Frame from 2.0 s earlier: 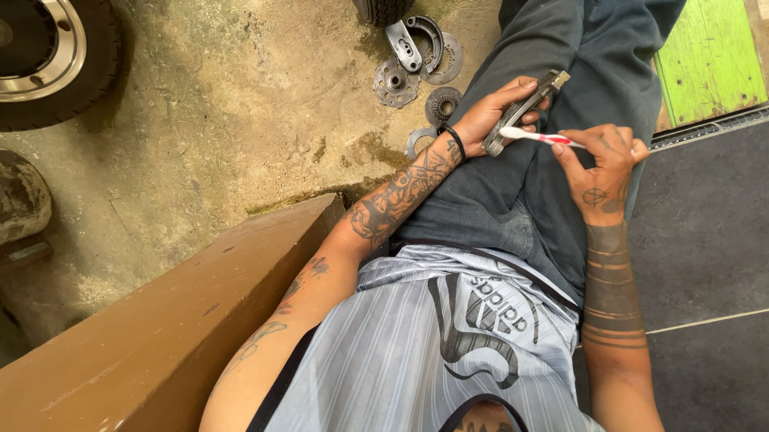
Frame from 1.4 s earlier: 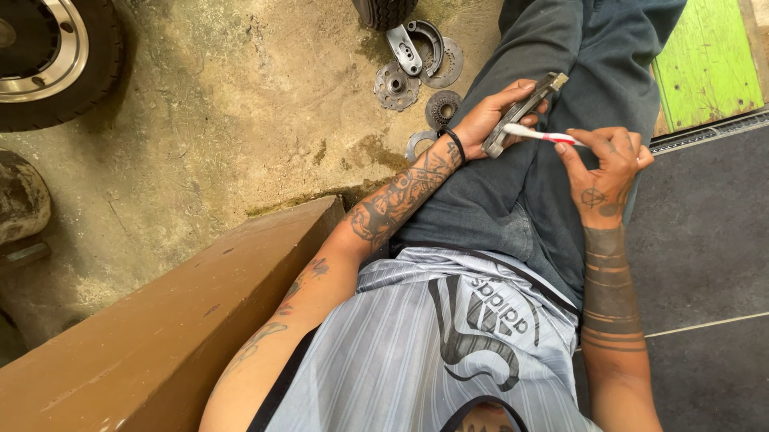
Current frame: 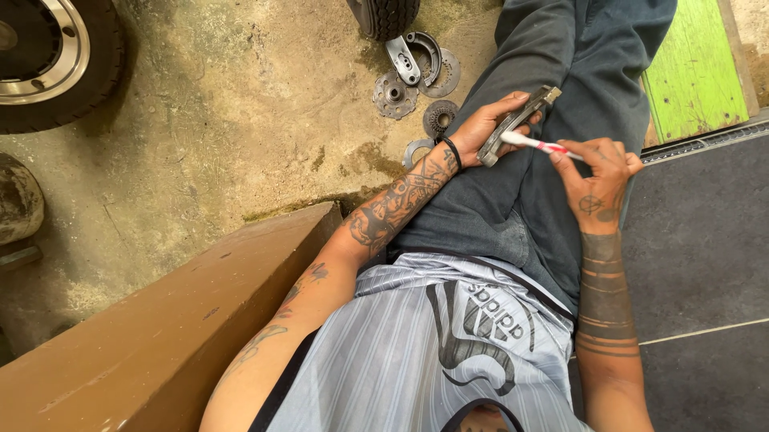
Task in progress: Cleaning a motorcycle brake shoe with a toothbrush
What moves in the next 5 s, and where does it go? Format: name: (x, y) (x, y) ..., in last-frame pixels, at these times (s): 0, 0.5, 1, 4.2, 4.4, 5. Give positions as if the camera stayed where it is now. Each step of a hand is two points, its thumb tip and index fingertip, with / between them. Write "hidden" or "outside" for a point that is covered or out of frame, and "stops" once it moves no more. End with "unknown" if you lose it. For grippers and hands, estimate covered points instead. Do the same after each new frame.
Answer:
curved metal brake shoe: (515, 122) (513, 120) (512, 118) (314, 28) (346, 43) (365, 54)
white and red toothbrush: (547, 146) (541, 150) (533, 152) hidden outside (362, 35)
left hand: (527, 97)/(533, 104) (523, 94)/(539, 102) (521, 92)/(537, 106) (289, 34)/outside (326, 53)/(335, 17) (339, 55)/(348, 19)

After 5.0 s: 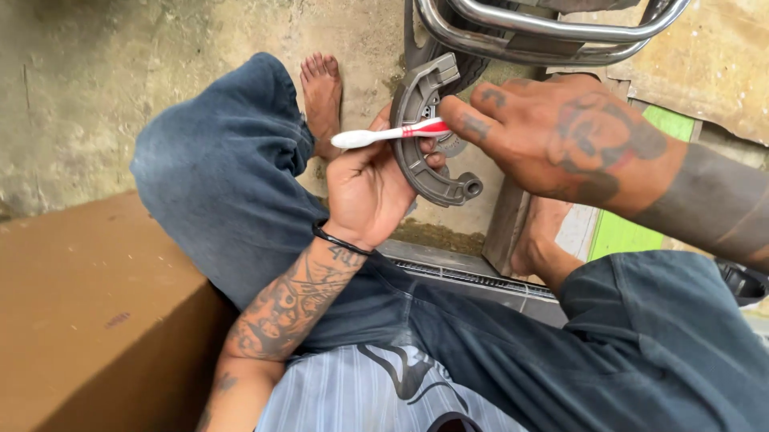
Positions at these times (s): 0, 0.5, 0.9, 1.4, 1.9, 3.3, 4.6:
curved metal brake shoe: (407, 143) (439, 214) (414, 124) (428, 174) (465, 204) (449, 189) (444, 187)
white and red toothbrush: (415, 130) (466, 194) (437, 138) (511, 142) (526, 169) (504, 164) (504, 151)
left hand: (384, 131)/(408, 102) (419, 199)/(445, 170) (383, 124)/(407, 70) (405, 155)/(438, 132) (455, 185)/(477, 165) (434, 174)/(457, 159) (430, 182)/(449, 153)
right hand: (494, 140)/(472, 124) (509, 199)/(495, 167) (479, 157)/(454, 115) (548, 172)/(526, 129) (557, 190)/(525, 163) (523, 182)/(504, 156) (518, 169)/(503, 144)

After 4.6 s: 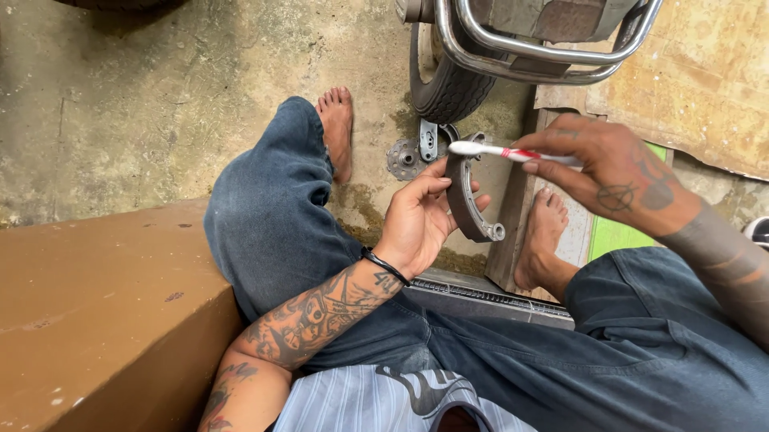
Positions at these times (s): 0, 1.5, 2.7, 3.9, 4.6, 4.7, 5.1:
curved metal brake shoe: (459, 190) (462, 179) (461, 175) stops
white and red toothbrush: (512, 154) (517, 145) (530, 151) (529, 141) (523, 142) (517, 155) (511, 162)
right hand: (525, 167)/(511, 149) (531, 158)/(517, 141) (549, 165)/(533, 144) (547, 155)/(533, 138) (543, 155)/(529, 141) (533, 166)/(517, 154) (527, 173)/(511, 163)

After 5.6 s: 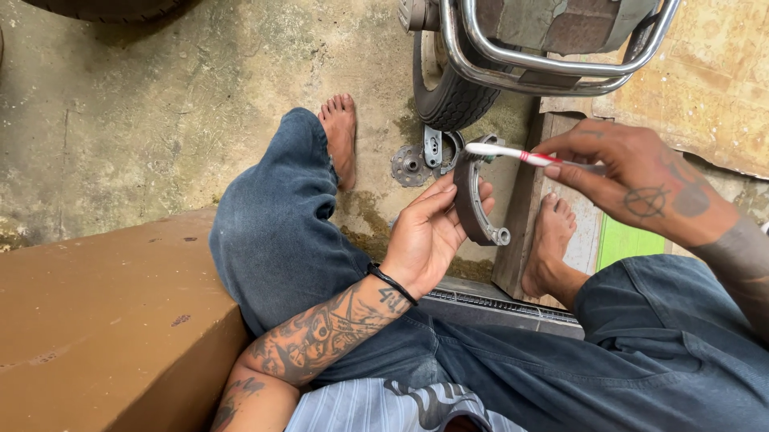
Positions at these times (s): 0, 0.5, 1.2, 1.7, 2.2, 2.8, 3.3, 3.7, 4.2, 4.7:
curved metal brake shoe: (466, 192) (465, 191) (462, 189) (460, 185) (457, 186) stops
white and red toothbrush: (530, 157) (518, 174) (513, 175) (525, 169) (523, 162) (516, 177) (528, 152) (525, 164) (536, 146) (519, 170)
left hand: (455, 193)/(470, 171) (454, 192)/(467, 173) (448, 188)/(462, 168) (446, 186)/(462, 162) (442, 184)/(461, 164) stops
right hand: (550, 169)/(535, 156) (535, 187)/(519, 175) (532, 191)/(518, 175) (545, 184)/(527, 168) (540, 177)/(523, 159) (536, 186)/(519, 170) (543, 168)/(531, 153) (541, 183)/(526, 167) (546, 167)/(544, 151) (531, 190)/(520, 174)

